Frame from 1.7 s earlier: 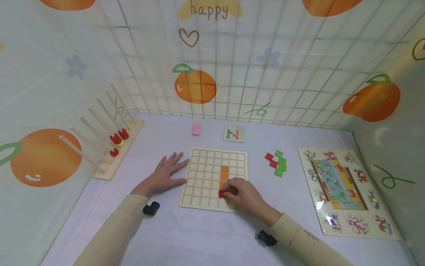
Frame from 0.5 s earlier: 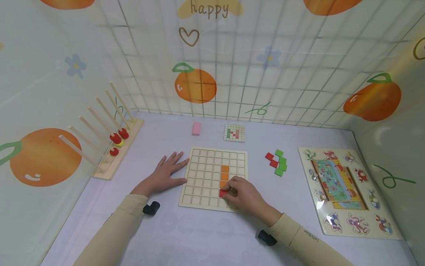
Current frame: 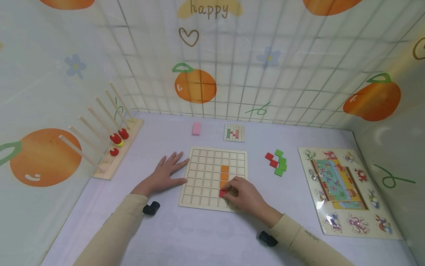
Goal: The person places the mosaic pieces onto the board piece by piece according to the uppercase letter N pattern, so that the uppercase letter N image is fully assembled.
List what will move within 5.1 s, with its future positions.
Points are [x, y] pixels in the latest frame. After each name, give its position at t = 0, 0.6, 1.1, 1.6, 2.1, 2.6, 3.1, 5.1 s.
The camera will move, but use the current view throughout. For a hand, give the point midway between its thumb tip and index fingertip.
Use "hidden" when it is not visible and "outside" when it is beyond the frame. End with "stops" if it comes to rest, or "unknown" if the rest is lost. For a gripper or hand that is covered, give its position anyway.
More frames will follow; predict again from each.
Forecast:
red square mosaic tile: [274, 164] [274, 164] [274, 164] [274, 163] [273, 163] [273, 162] [262, 167] [254, 168]
right hand: [222, 194] [227, 190] [238, 182] [257, 169] [268, 163] [270, 162] [259, 166] [252, 167]

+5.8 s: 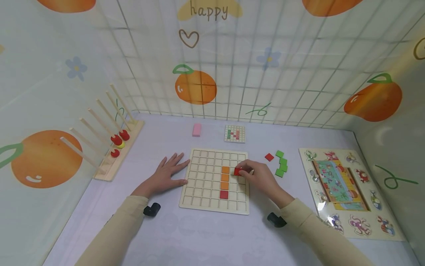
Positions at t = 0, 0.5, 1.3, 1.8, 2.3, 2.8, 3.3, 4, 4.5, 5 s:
red square mosaic tile: [238, 171] [226, 176] [216, 183] stops
right hand: [236, 171] [224, 174] [214, 183] [215, 186] [214, 186] [214, 186] [219, 182] [237, 174] [254, 163] [265, 157]

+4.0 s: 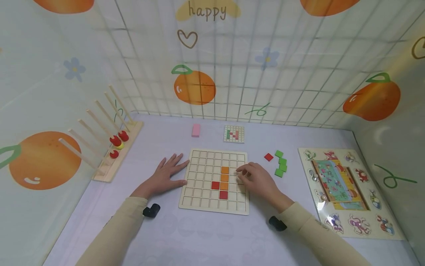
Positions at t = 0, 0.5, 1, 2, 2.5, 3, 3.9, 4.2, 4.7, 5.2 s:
red square mosaic tile: [268, 157] [268, 157] [268, 157] [257, 165] [253, 169] [252, 170] [252, 169] [251, 169] [249, 166] [242, 168]
right hand: [236, 174] [254, 163] [265, 157] [255, 165] [252, 169] [251, 170] [251, 169] [250, 168] [248, 165] [240, 167]

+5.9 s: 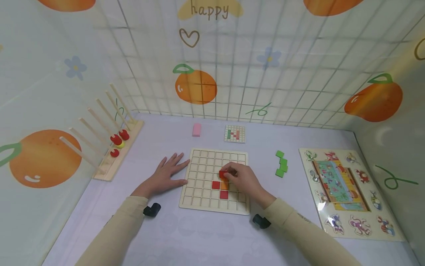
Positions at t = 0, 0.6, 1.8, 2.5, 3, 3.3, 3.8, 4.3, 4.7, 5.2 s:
red square mosaic tile: [223, 174] [217, 177] [216, 177] [211, 176] stops
right hand: [221, 173] [215, 176] [214, 176] [209, 174] [207, 175] [207, 176] [207, 176] [211, 174] [222, 172] [241, 171]

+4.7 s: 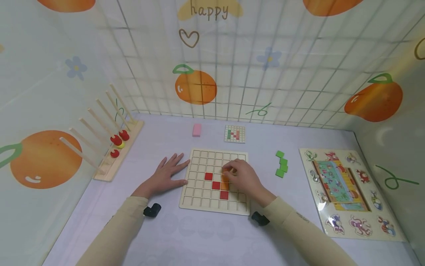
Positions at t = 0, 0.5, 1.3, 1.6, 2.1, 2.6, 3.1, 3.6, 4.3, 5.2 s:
green square mosaic tile: [280, 173] [280, 173] [280, 173] [278, 173] [261, 174] [260, 173] [259, 173] [253, 171] [234, 168] [216, 167]
right hand: [222, 172] [241, 171] [276, 172] [276, 173] [260, 173] [258, 174] [258, 173] [253, 169] [233, 167] [214, 165]

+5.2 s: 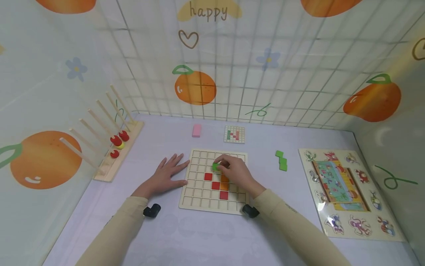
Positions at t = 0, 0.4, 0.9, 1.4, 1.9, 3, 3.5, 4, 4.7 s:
green square mosaic tile: [216, 167] [206, 167] [201, 168] stops
right hand: [214, 165] [205, 166] [200, 167] [199, 168] [200, 168] [217, 165] [236, 165] [261, 166] [281, 166]

